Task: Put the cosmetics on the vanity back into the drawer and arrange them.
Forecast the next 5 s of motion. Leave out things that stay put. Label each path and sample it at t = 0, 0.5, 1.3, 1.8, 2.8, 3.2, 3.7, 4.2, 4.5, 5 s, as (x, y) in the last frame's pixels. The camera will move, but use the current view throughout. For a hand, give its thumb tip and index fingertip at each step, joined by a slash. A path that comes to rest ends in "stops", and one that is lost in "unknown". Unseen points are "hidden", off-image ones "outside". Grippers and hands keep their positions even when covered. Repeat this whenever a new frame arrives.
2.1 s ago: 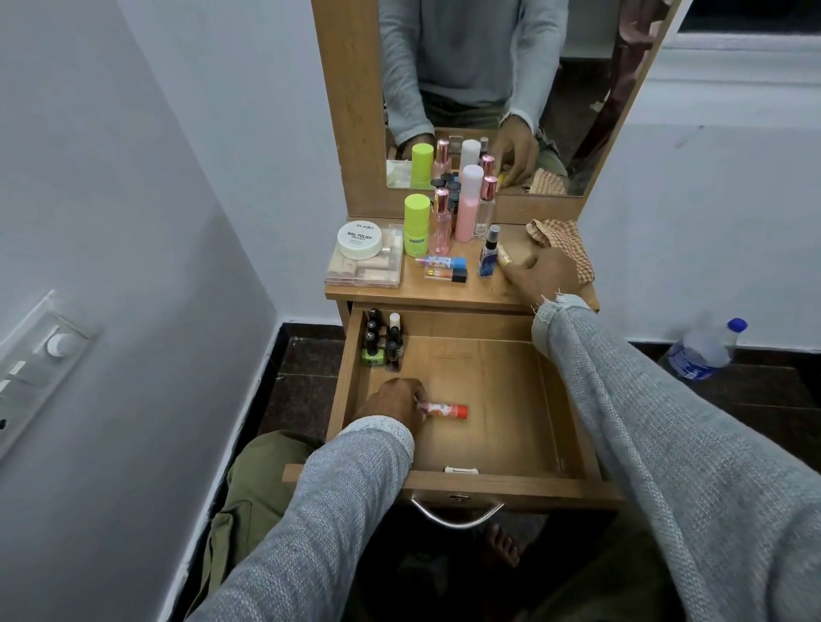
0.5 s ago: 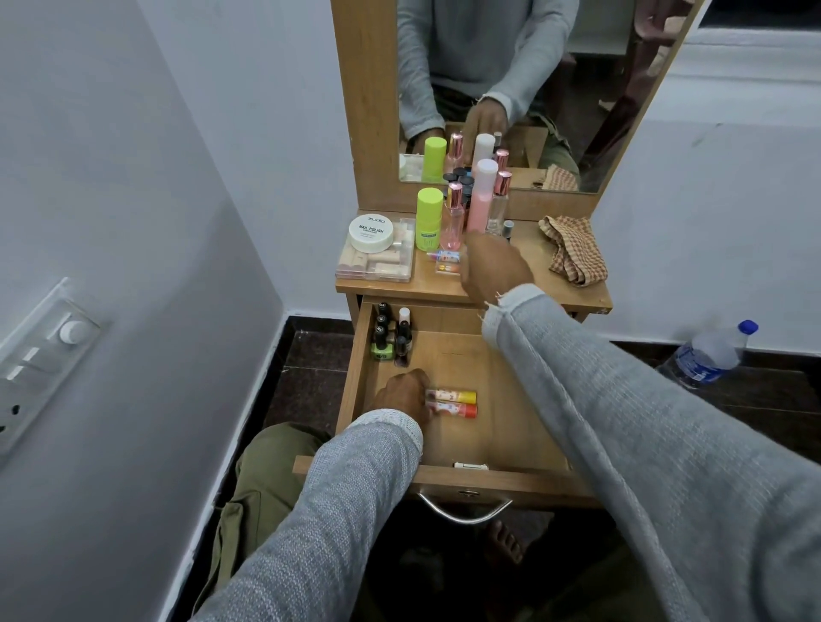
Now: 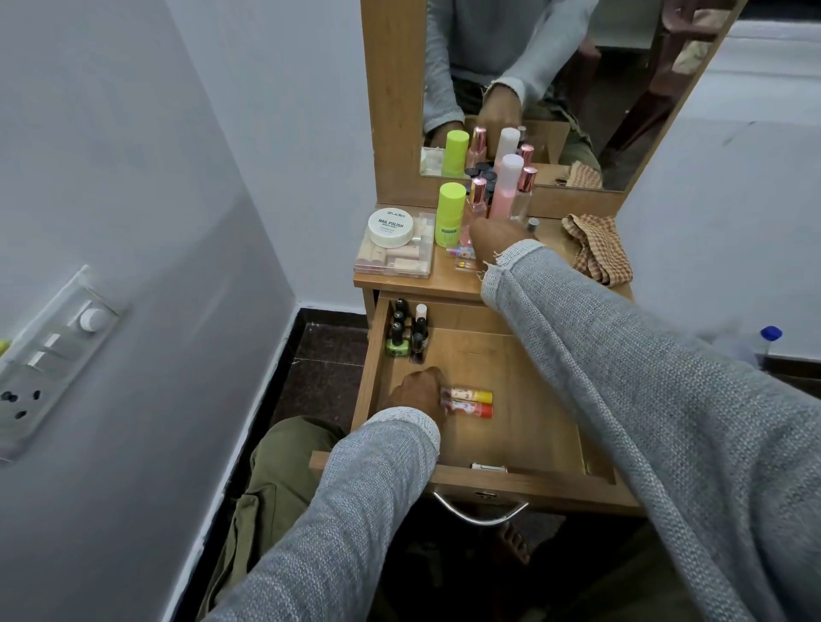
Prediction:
red-capped lip balm tube: (468, 408) (468, 408) (470, 408) (461, 406) (449, 353) stops
yellow-capped lip balm tube: (470, 395) (468, 395) (465, 395) (461, 394) (448, 343) stops
blue-capped lip balm tube: (467, 245) (463, 237) (460, 380) (459, 381) (449, 331) stops
left hand: (441, 406)/(441, 391) (441, 405)/(440, 392) (435, 400)/(435, 394) (440, 401)/(438, 395) (452, 401)/(443, 365) (460, 403)/(449, 365) stops

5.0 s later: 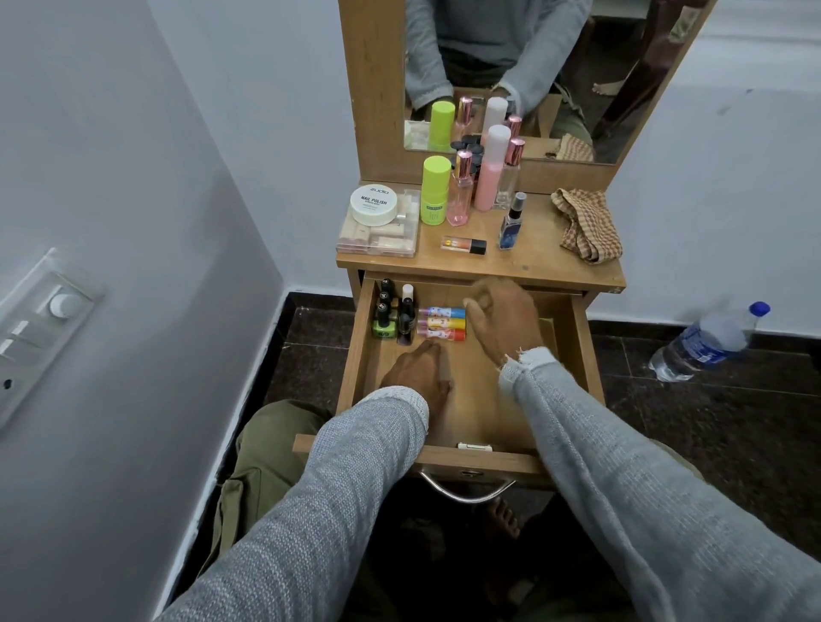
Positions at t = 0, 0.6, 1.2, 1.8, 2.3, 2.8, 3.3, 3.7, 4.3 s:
peach tube with black cap: (463, 245) (459, 250) (453, 356) (441, 344) stops
right hand: (469, 298)/(474, 291) (469, 250)/(470, 247) (463, 354)/(463, 354) (452, 350)/(455, 329) (469, 357)/(470, 357) stops

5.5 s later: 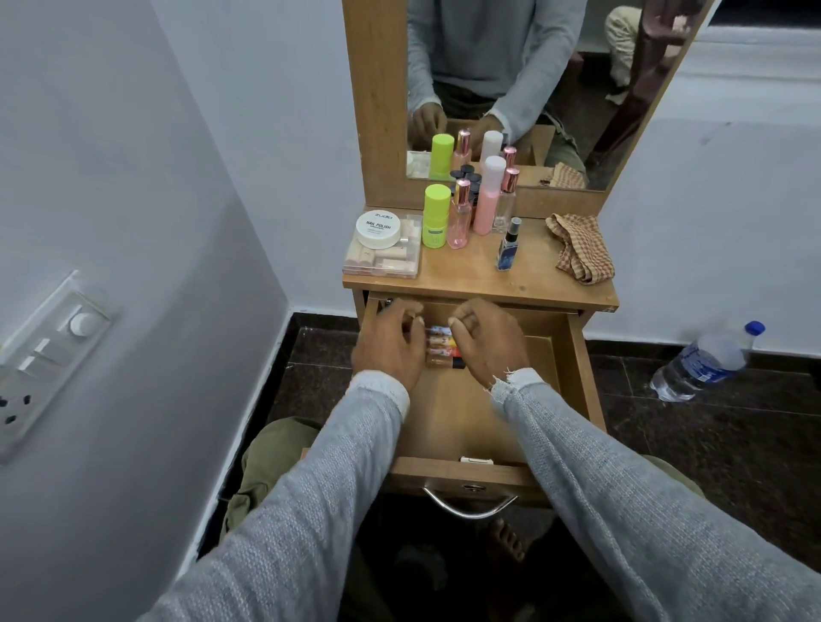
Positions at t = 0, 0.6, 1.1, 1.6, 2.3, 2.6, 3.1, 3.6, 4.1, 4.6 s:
clear plastic box of white items: (382, 249) (394, 252) (389, 264) (390, 268) (471, 355) (451, 394) (420, 408) (414, 403) stops
round white jar: (377, 228) (381, 229) (376, 245) (368, 248) (387, 254) stops
left hand: (418, 318)/(420, 310) (406, 255)/(377, 214) (390, 264)/(364, 228) (383, 267)/(357, 231) (401, 278)/(373, 236) (388, 285)/(378, 252) (435, 414)/(440, 383) (413, 436)/(429, 382) (420, 425)/(430, 378) (420, 426)/(431, 379)
right hand: (453, 323)/(453, 324) (417, 288)/(405, 255) (408, 279)/(409, 279) (407, 286)/(409, 295) (518, 334)/(505, 344) (492, 370)/(483, 379) (447, 381)/(451, 390) stops

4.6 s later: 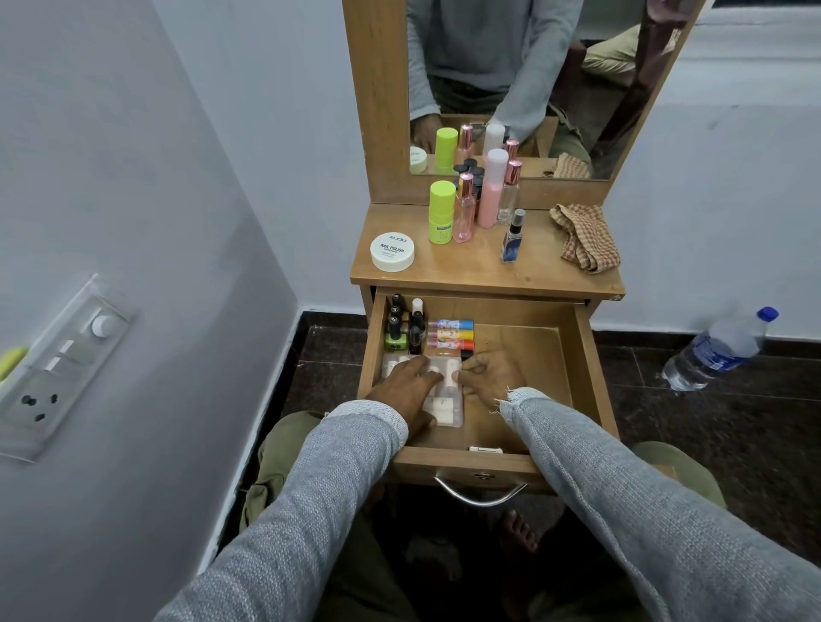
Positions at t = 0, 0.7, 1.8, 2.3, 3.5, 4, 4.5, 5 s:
lime green bottle: (441, 212) (441, 212) (441, 212) (441, 212) (419, 202) (411, 190) (419, 192) (410, 189)
left hand: (430, 417)/(439, 371) (431, 415)/(440, 370) (434, 379)/(443, 367) (448, 331)/(456, 324) (427, 211)/(405, 199) (429, 201)/(397, 177) (432, 207)/(398, 186) (425, 195)/(397, 181)
right hand: (453, 377)/(457, 381) (454, 376)/(455, 379) (490, 325)/(500, 350) (515, 257)/(537, 243) (501, 256)/(514, 243) stops

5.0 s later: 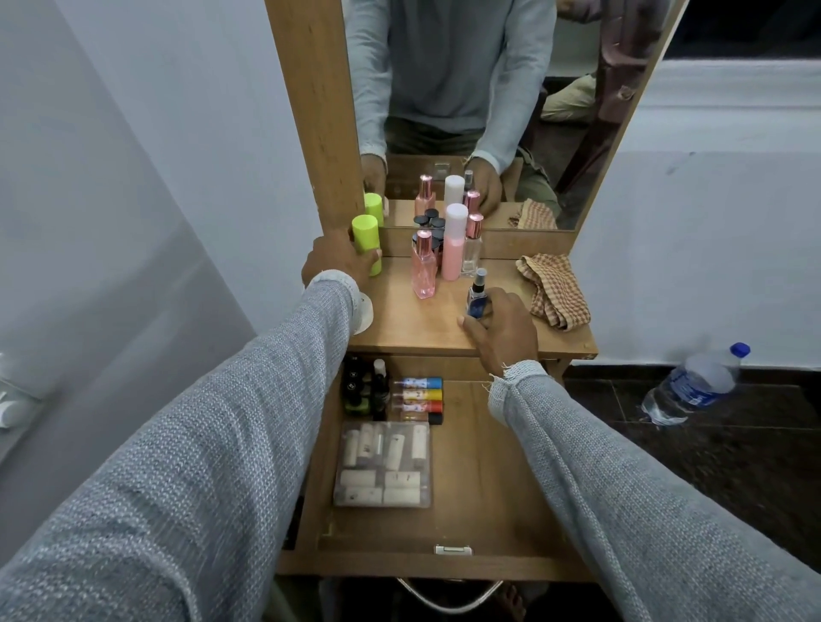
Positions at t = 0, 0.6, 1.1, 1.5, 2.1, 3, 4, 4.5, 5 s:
clear pink spray bottle with rose-gold cap: (425, 265) (426, 263) (379, 261) stops
small blue spray bottle: (477, 295) (477, 294) (490, 275) stops
small glass bottle with black cap: hidden hidden (419, 252) (419, 252) (418, 247) hidden (453, 417) stops
small glass bottle with black cap: hidden hidden (431, 260) (431, 260) (428, 260) (437, 279) (480, 418) (475, 425) (473, 420)
left hand: (383, 250)/(354, 235) (437, 275)/(413, 263) (385, 270)/(366, 263) (380, 263)/(363, 249) (403, 275)/(413, 241) (420, 250)/(416, 237) (452, 418)/(453, 408) (455, 427)/(461, 410) (450, 420)/(455, 401)
right hand: (464, 315)/(476, 301) (463, 318)/(475, 303) (483, 294)/(487, 298) (483, 304)/(504, 287) (439, 279)/(437, 242) (431, 285)/(442, 268) (472, 430)/(477, 406) (471, 437)/(475, 410) (476, 437)/(473, 415)

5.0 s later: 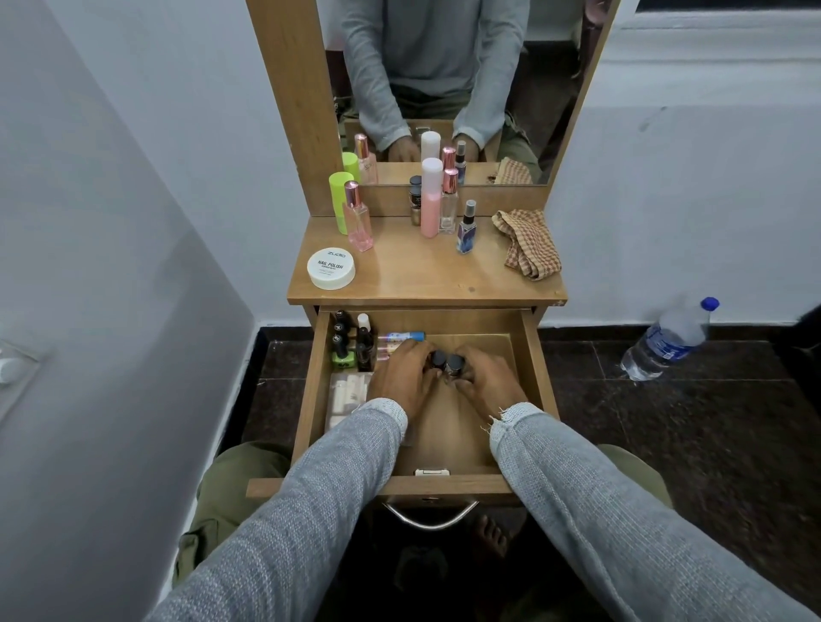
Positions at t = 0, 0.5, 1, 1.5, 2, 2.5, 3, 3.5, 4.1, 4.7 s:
small glass bottle with black cap: (436, 364) (435, 349) (435, 330) stops
small glass bottle with black cap: (453, 368) (452, 352) (451, 332) stops
left hand: (431, 367)/(435, 350) (433, 356)/(431, 336) (430, 338)/(427, 321) stops
right hand: (455, 383)/(453, 364) (452, 370)/(454, 348) (455, 351)/(457, 339) (445, 347)/(451, 337) (447, 346)/(453, 337) (457, 341)/(462, 333) (458, 343)/(463, 330) (460, 350)/(466, 338) (457, 352)/(459, 341) (455, 349)/(459, 338)

